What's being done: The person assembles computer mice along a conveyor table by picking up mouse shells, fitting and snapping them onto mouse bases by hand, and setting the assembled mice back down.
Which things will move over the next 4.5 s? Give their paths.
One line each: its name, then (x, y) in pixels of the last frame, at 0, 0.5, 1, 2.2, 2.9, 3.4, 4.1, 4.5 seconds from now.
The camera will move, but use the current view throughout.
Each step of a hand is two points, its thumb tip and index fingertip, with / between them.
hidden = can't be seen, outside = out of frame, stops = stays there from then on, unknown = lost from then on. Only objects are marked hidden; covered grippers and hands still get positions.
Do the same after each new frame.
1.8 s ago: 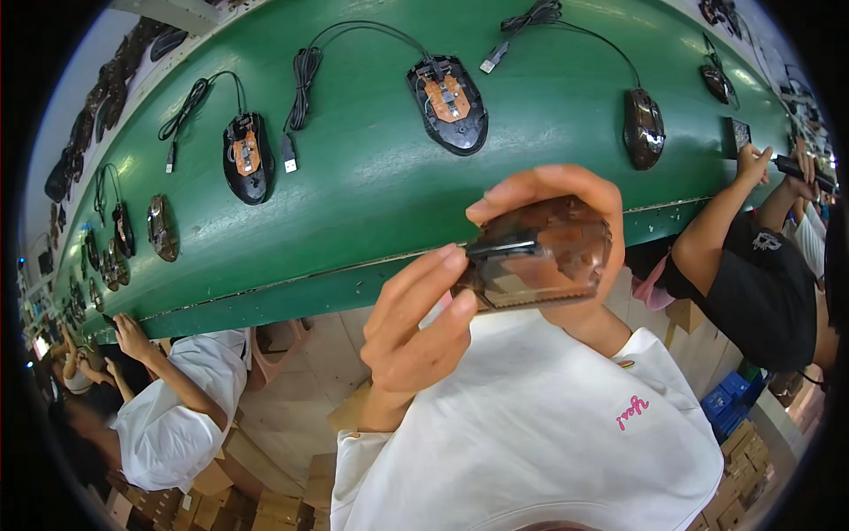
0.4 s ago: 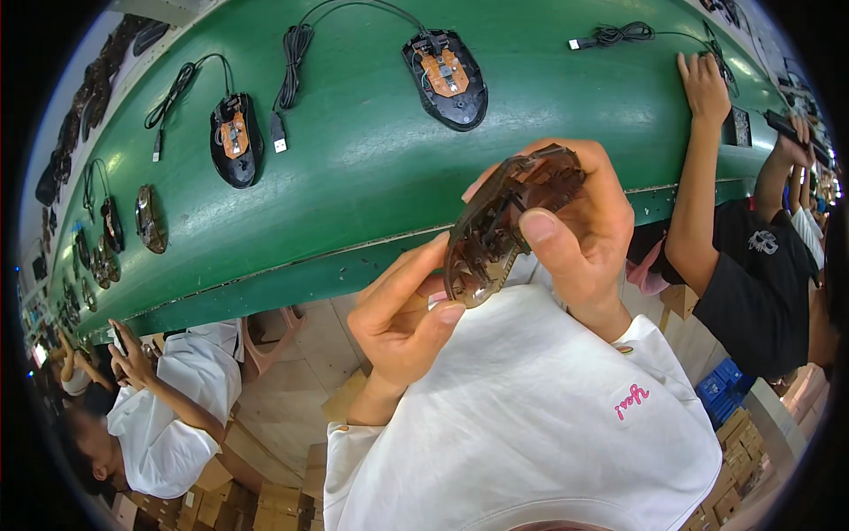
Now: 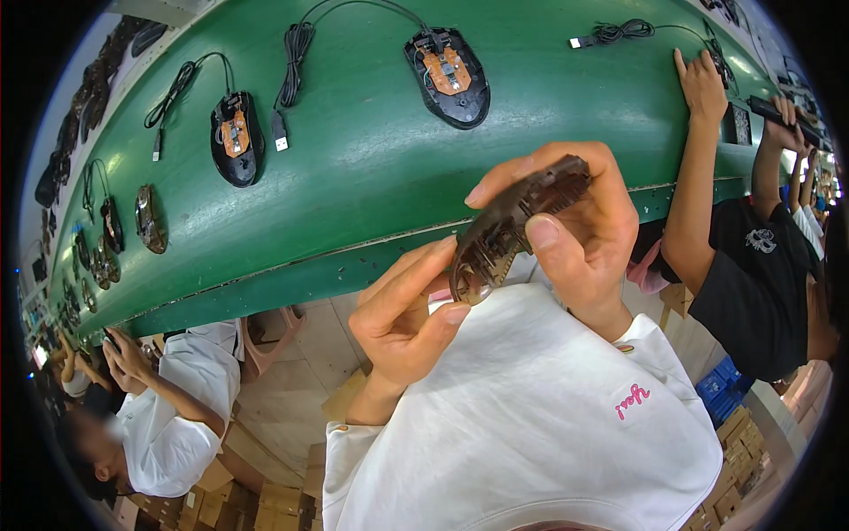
translucent brown mouse shell: (511, 223) (520, 249) (516, 265) (519, 279) (502, 276) (489, 286) (468, 296) (460, 296)
left hand: (465, 312)/(447, 248) (451, 291)/(493, 303) (449, 297)/(489, 318) (448, 308)/(473, 323) (460, 308)/(458, 306) (480, 307)/(445, 267) (477, 340)/(439, 284) (467, 350)/(434, 300)
right hand: (523, 232)/(523, 163) (534, 256)/(532, 169) (541, 292)/(525, 191) (534, 307)/(534, 241) (518, 287)/(511, 221) (495, 308)/(487, 250) (491, 368)/(468, 285) (484, 383)/(482, 236)

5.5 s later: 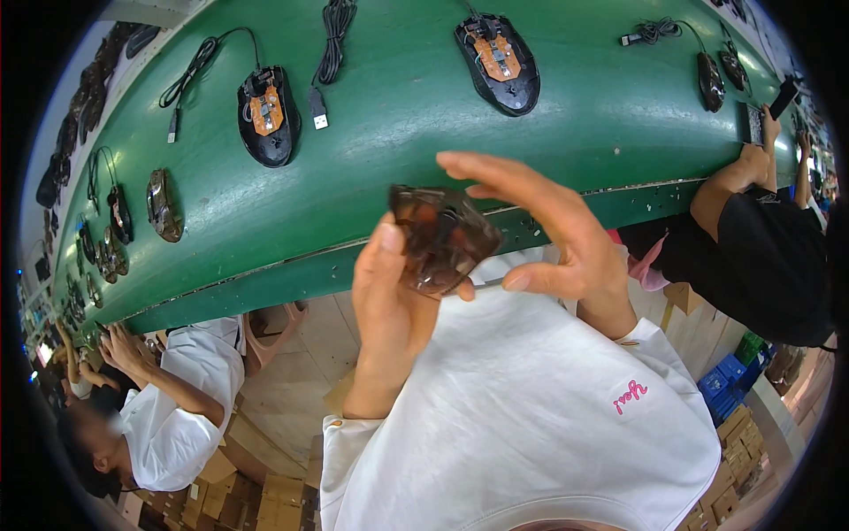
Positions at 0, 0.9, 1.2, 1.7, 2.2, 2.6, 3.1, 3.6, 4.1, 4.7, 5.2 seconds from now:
translucent brown mouse shell: (442, 239) (498, 58) (490, 54) (454, 135) (421, 220) (417, 230) (405, 246) (401, 256) (398, 261) (370, 235) (386, 257)
black wired mouse base: (497, 64) (497, 64) (486, 60) (449, 141) (416, 225) (412, 235) (400, 250) (396, 259) (394, 265) (372, 233) (382, 266)
left hand: (388, 229)/(440, 207) (424, 230)/(449, 208) (401, 225)/(426, 211) (396, 216)/(397, 167) (394, 271)/(373, 167) (397, 288)/(363, 176) (389, 308)/(349, 198) (390, 317)/(351, 218) (394, 323)/(347, 224) (343, 252)/(346, 191) (360, 274)/(318, 240)
right hand: (491, 299)/(466, 176) (501, 77)/(521, 35) (492, 78)/(512, 35) (466, 186)/(468, 111) (451, 290)/(424, 249) (447, 283)/(416, 264) (438, 291)/(408, 280) (433, 302)/(402, 292) (431, 308)/(398, 293) (394, 290)/(364, 248) (404, 278)/(366, 229)

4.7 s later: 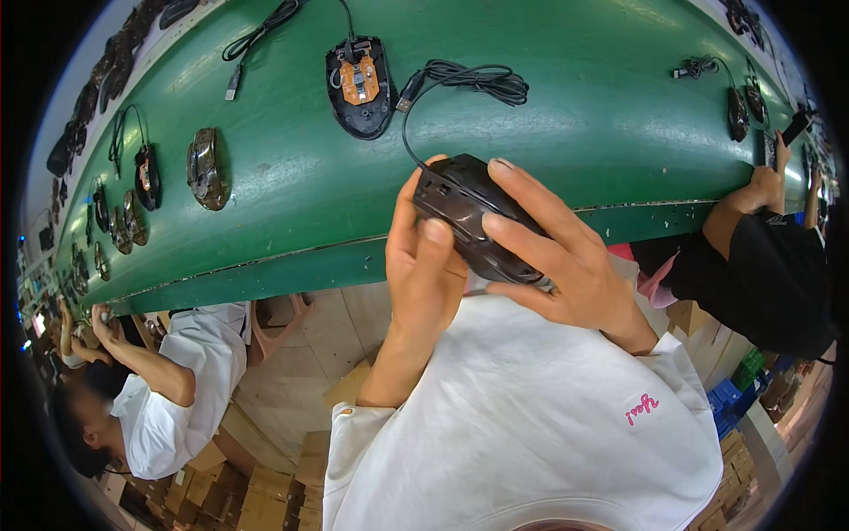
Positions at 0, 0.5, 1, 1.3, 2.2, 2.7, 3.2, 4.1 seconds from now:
translucent brown mouse shell: (478, 215) (501, 236) (498, 283) (491, 293) (443, 212) (488, 232) (482, 234) (469, 190)
black wired mouse base: (482, 212) (499, 244) (494, 287) (487, 297) (443, 216) (486, 233) (480, 236) (467, 193)
left hand: (446, 229)/(445, 171) (467, 252)/(445, 210) (475, 274)/(467, 232) (470, 279)/(462, 243) (449, 289)/(384, 189) (472, 302)/(434, 206) (467, 305)/(432, 209) (470, 263)/(413, 165)
right hand: (493, 272)/(483, 225) (510, 259)/(493, 205) (481, 274)/(478, 246) (483, 280)/(477, 260) (504, 298)/(489, 250) (501, 281)/(474, 141) (499, 280)/(466, 162) (460, 246)/(488, 130)

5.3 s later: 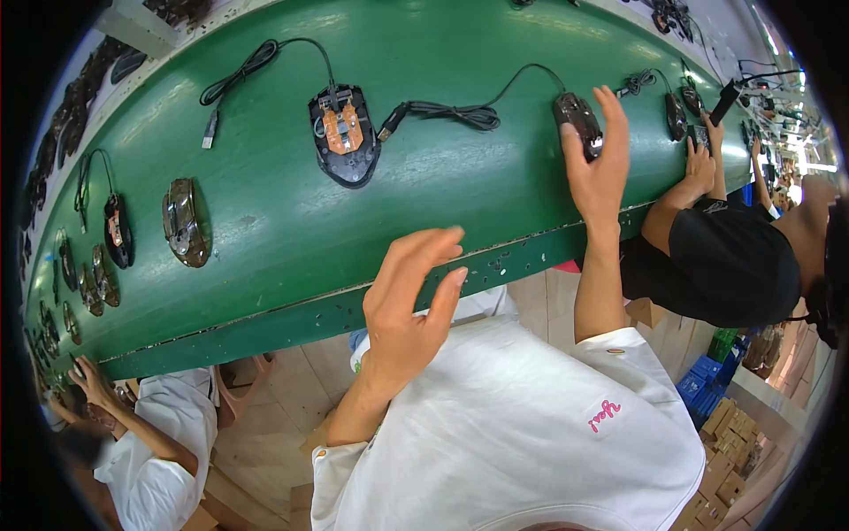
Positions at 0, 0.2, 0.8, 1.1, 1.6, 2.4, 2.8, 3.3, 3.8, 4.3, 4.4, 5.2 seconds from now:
translucent brown mouse shell: (186, 222) (186, 222) (186, 222) (186, 222) (332, 112) (350, 124) (340, 136) (359, 240) (365, 262) (372, 275) (373, 279) (362, 312)
black wired mouse base: (344, 135) (344, 135) (344, 135) (344, 135) (344, 135) (355, 133) (344, 144) (363, 243) (370, 263) (376, 278) (377, 282) (365, 314)
left hand: (459, 278)/(457, 231) (518, 393)/(534, 374) (692, 364)/(712, 336) (212, 194)/(182, 158) (351, 150)/(315, 84) (378, 235)/(344, 178) (350, 250)/(321, 201) (344, 264)/(317, 196) (369, 311)/(329, 216) (377, 336)/(328, 230) (379, 340)/(329, 235) (389, 371)/(322, 274)
right hand: (576, 136)/(596, 95) (481, 215)/(467, 192) (328, 334)/(307, 338) (331, 323)/(310, 326) (328, 345)/(324, 347) (359, 158)/(342, 99) (356, 167)/(330, 106) (358, 284)/(324, 213) (371, 335)/(340, 279) (387, 339)/(352, 307) (388, 340)/(353, 313) (381, 354)/(345, 346)

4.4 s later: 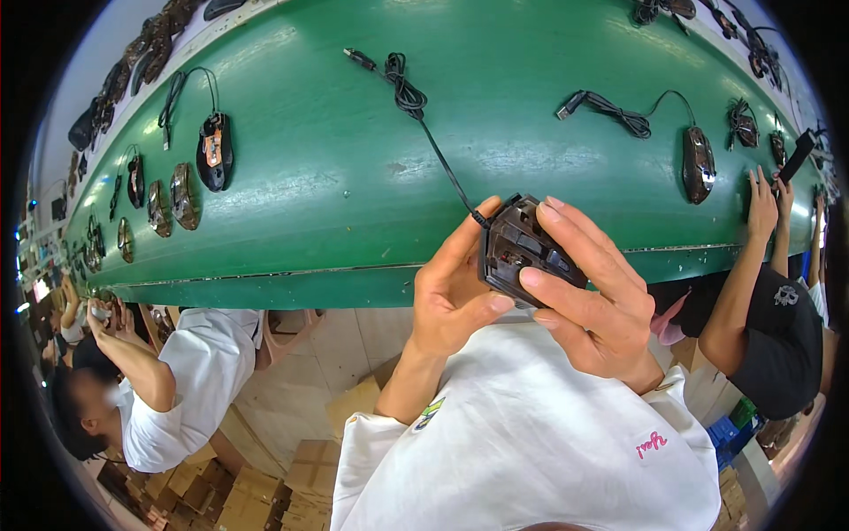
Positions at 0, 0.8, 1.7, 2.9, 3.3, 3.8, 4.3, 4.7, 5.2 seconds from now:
translucent brown mouse shell: (529, 251) (515, 280) (484, 264) (473, 263) (471, 262) (464, 258) (540, 152) (539, 154) (542, 160)
black wired mouse base: (525, 255) (510, 282) (492, 260) (483, 259) (480, 258) (473, 254) (536, 158) (535, 160) (539, 164)
left hand: (508, 310)/(485, 201) (512, 341)/(485, 236) (458, 286)/(458, 199) (446, 293)/(439, 198) (442, 292)/(438, 196) (440, 284)/(429, 187) (424, 240)/(409, 185) (422, 240)/(413, 188) (419, 164)/(425, 124)
right hand: (529, 310)/(517, 277) (520, 321)/(506, 307) (497, 333)/(526, 305) unknown

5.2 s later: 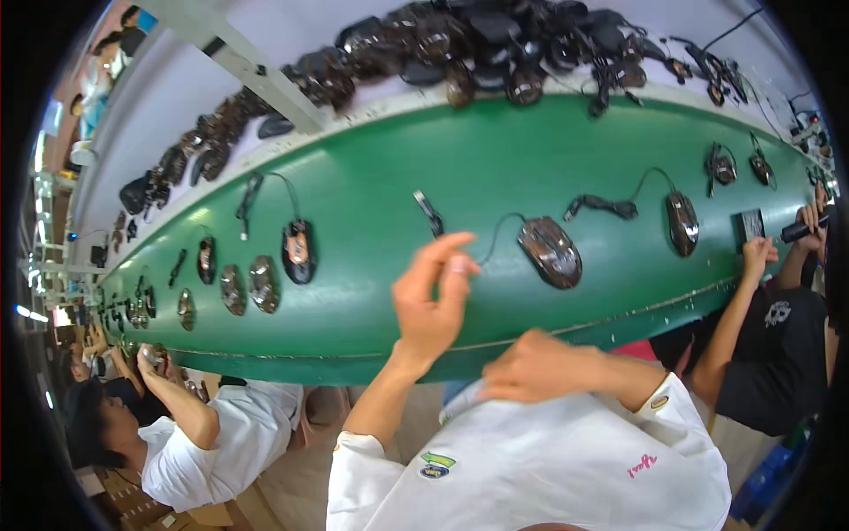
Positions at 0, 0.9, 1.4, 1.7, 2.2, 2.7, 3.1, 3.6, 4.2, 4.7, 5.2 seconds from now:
left hand: (464, 270)/(466, 242) (563, 334)/(579, 325) (560, 334)/(578, 325) (556, 335)/(574, 328) (548, 333)/(566, 325) (554, 331)/(570, 327) (546, 321)/(561, 315) (553, 329)/(568, 323) (552, 335)/(567, 330) stops
right hand: (488, 393)/(506, 380) (448, 425)/(465, 415) (446, 426)/(459, 417) (454, 427)/(443, 416) (696, 226)/(673, 215) (669, 203)/(649, 180) (680, 220)/(667, 204) (600, 244)/(585, 230) (468, 378)/(459, 373) (438, 429)/(441, 419) (437, 423)/(442, 412)

